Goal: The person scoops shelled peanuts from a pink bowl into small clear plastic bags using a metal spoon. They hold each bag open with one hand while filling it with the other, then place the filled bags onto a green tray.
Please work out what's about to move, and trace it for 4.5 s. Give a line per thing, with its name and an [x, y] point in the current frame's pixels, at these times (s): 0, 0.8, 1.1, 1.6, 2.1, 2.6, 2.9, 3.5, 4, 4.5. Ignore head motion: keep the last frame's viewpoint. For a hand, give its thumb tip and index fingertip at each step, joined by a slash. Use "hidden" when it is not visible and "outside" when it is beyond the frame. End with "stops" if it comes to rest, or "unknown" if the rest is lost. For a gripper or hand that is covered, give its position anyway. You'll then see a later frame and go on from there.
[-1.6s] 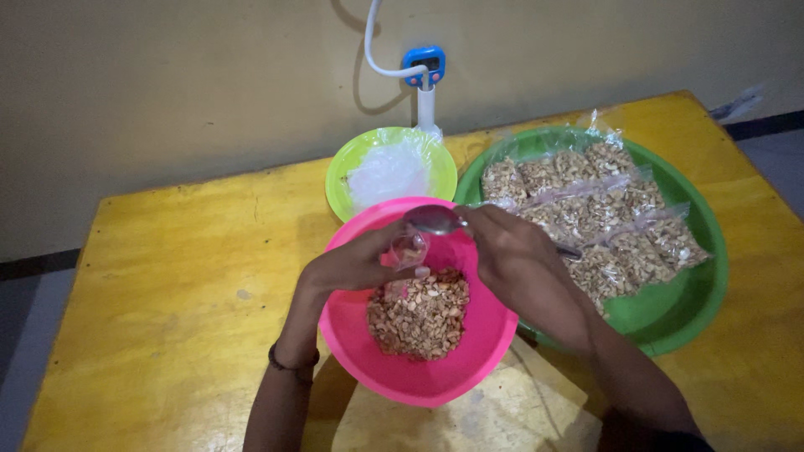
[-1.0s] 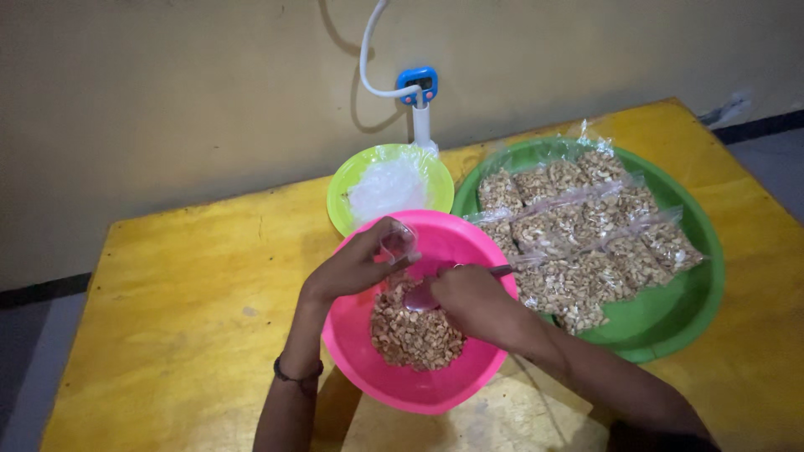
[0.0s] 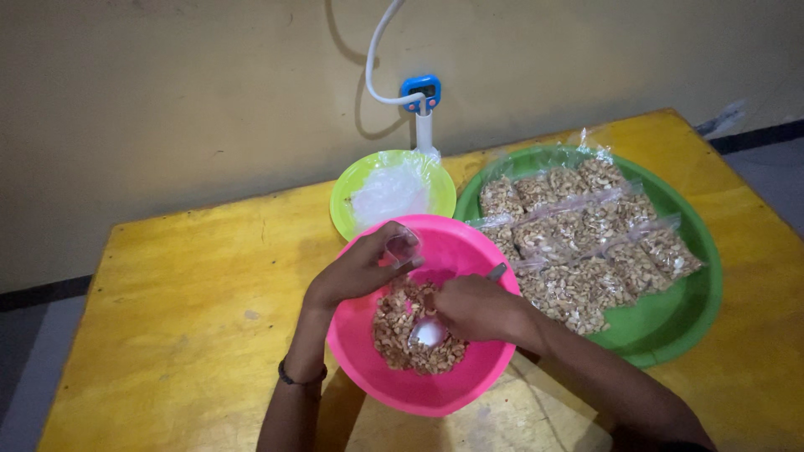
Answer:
metal spoon: [431, 331] [445, 248] [428, 250] [426, 295] [429, 308] [430, 332] [430, 340] [428, 265] [448, 238] [433, 331]
small clear plastic bag: [402, 252] [413, 267] [410, 268] [402, 254] [401, 255] [400, 254] [402, 257] [407, 272] [407, 261] [402, 253]
left hand: [420, 265]/[414, 245] [427, 291]/[424, 260] [430, 288]/[435, 245] [420, 265]/[411, 249] [419, 269]/[412, 249] [418, 268]/[410, 251] [419, 271]/[414, 253] [424, 290]/[420, 263] [424, 278]/[418, 258] [422, 265]/[412, 247]
right hand: [442, 323]/[440, 316] [471, 255]/[461, 240] [457, 259]/[444, 236] [454, 289]/[440, 283] [445, 305]/[436, 303] [445, 331]/[446, 325] [438, 336]/[428, 328] [452, 272]/[438, 253] [480, 256]/[466, 230] [460, 322]/[451, 317]

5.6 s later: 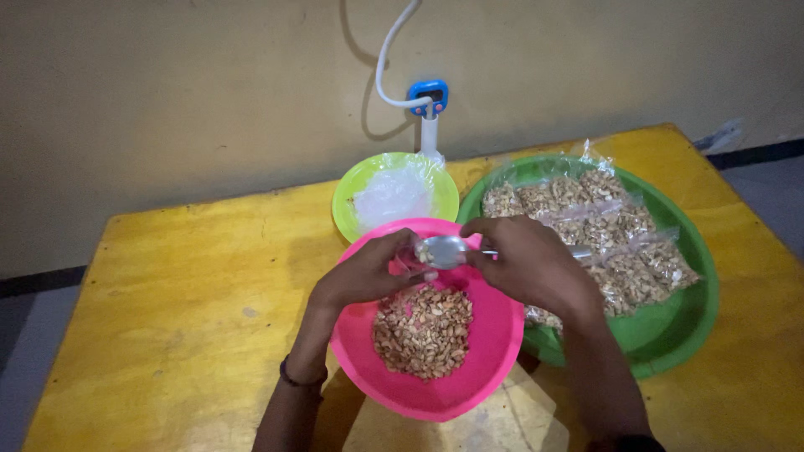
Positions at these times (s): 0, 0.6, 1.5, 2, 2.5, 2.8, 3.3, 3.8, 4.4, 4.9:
metal spoon: [446, 252] [459, 252] [444, 298] [435, 238] [431, 300] [430, 312] [432, 323] [436, 315] [444, 240] [456, 255]
left hand: [431, 282]/[423, 257] [425, 264]/[414, 246] [425, 272]/[419, 251] [428, 277]/[421, 256] [423, 269]/[415, 250] [422, 269]/[414, 251] [422, 268]/[413, 250] [423, 268]/[415, 251] [427, 276]/[420, 249] [427, 269]/[420, 250]
right hand: [465, 262]/[462, 235] [488, 256]/[470, 250] [477, 301]/[451, 288] [462, 247]/[445, 232] [446, 289]/[436, 287] [442, 303]/[434, 298] [446, 317]/[435, 308] [462, 307]/[441, 303] [475, 243]/[460, 226] [487, 258]/[472, 253]

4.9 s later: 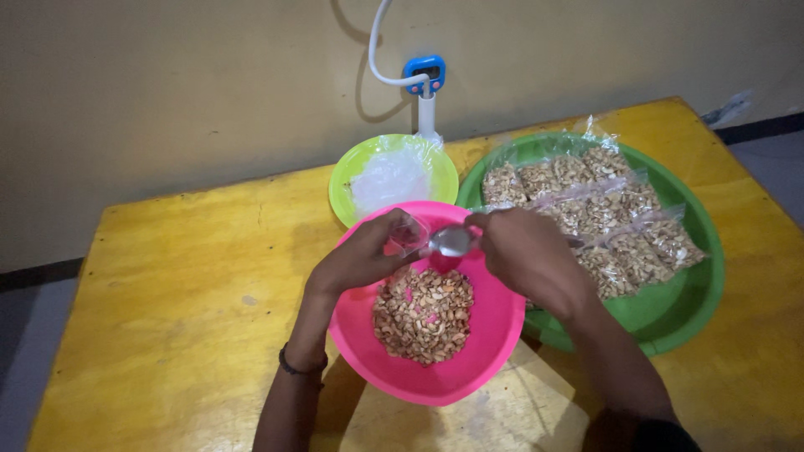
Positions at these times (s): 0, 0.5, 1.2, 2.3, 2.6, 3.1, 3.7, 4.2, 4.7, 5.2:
metal spoon: [454, 241] [433, 309] [457, 253] [439, 272] [430, 316] [438, 296] [437, 216] [432, 291] [428, 317] [460, 251]
right hand: [485, 243]/[470, 239] [443, 297]/[441, 291] [492, 253]/[475, 232] [440, 279]/[444, 272] [456, 304]/[439, 298] [480, 280]/[455, 280] [475, 224]/[463, 210] [454, 278]/[452, 277] [453, 302]/[443, 300] [499, 252]/[485, 239]

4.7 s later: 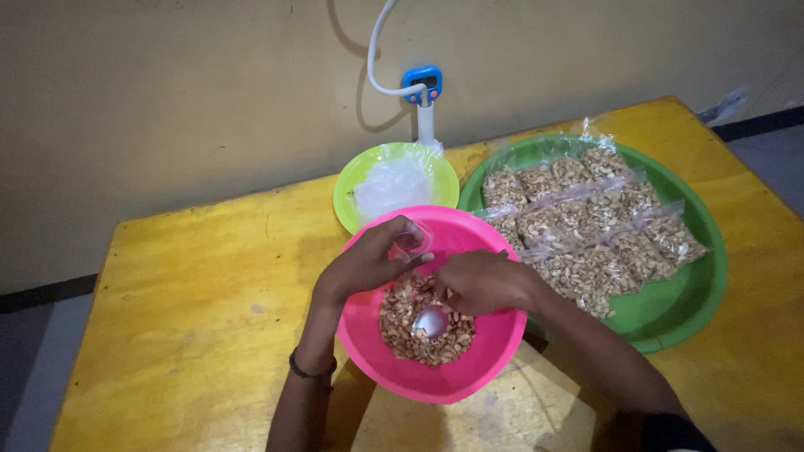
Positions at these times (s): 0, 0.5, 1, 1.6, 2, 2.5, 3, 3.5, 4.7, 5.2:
metal spoon: [432, 321] [461, 256] [449, 223] [442, 284] [437, 331] [455, 260] [434, 228] [441, 268] [436, 293] [424, 235]
right hand: [456, 306]/[446, 304] [499, 256]/[486, 243] [488, 235]/[479, 219] [456, 281]/[457, 279] [457, 315]/[450, 314] [497, 256]/[478, 250] [473, 233]/[458, 222] [465, 263]/[467, 262] [466, 284]/[456, 283] [456, 245]/[446, 234]

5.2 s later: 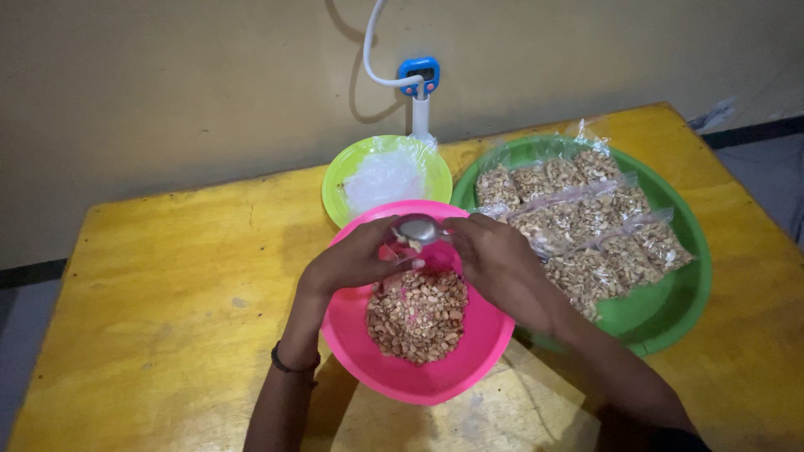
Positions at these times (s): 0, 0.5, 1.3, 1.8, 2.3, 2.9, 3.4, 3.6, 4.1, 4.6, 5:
metal spoon: [420, 229] [418, 277] [415, 310] [435, 272] [444, 216] [422, 328] [444, 238] [424, 230] [439, 241] [432, 311] [424, 318]
left hand: [420, 266]/[422, 229] [415, 257]/[406, 237] [413, 260]/[408, 239] [411, 270]/[414, 242] [420, 263]/[413, 240] [415, 259]/[408, 240] [412, 268]/[413, 241] [419, 270]/[423, 233] [415, 259]/[412, 236] stops
right hand: [453, 241]/[442, 228] [455, 285]/[436, 278] [450, 309]/[436, 307] [473, 277]/[459, 273] [479, 232]/[466, 216] [447, 328]/[431, 325] [474, 248]/[468, 242] [456, 245]/[446, 236] [483, 251]/[455, 241] [463, 313]/[451, 308] [453, 316]/[441, 309]

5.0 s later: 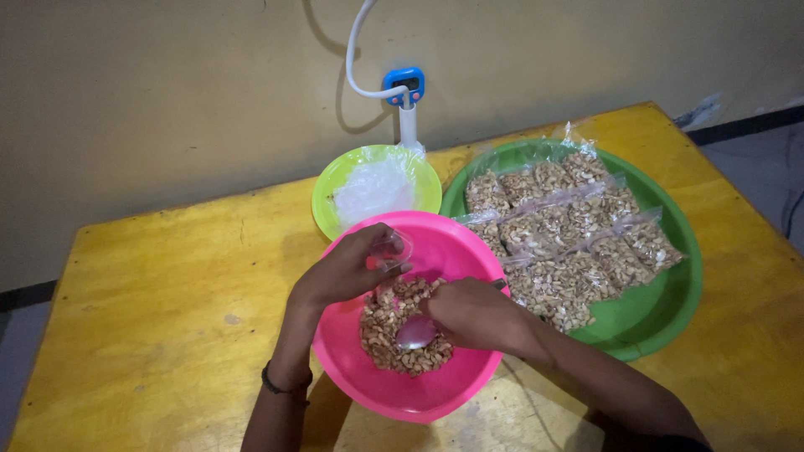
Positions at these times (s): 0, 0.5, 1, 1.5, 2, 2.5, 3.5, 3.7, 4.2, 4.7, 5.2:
metal spoon: [418, 330] [423, 327] [411, 322] [413, 237] [411, 298] [411, 351] [431, 293] [421, 326] [417, 344] [412, 320] [418, 264]
left hand: [405, 268]/[397, 247] [406, 268]/[398, 249] [406, 271]/[395, 246] [416, 279]/[413, 239] [405, 256]/[396, 241] [414, 272]/[405, 248] [412, 270]/[402, 251] [409, 270]/[404, 249] [411, 274]/[405, 252] [409, 278]/[401, 255] [414, 291]/[409, 262]
right hand: [447, 327]/[434, 320] [458, 326]/[450, 321] [433, 318]/[429, 313] [448, 246]/[436, 231] [449, 302]/[428, 299] [432, 343]/[429, 343] [463, 295]/[436, 287] [440, 318]/[436, 316] [437, 346]/[430, 341] [434, 317]/[434, 313] [441, 267]/[438, 270]

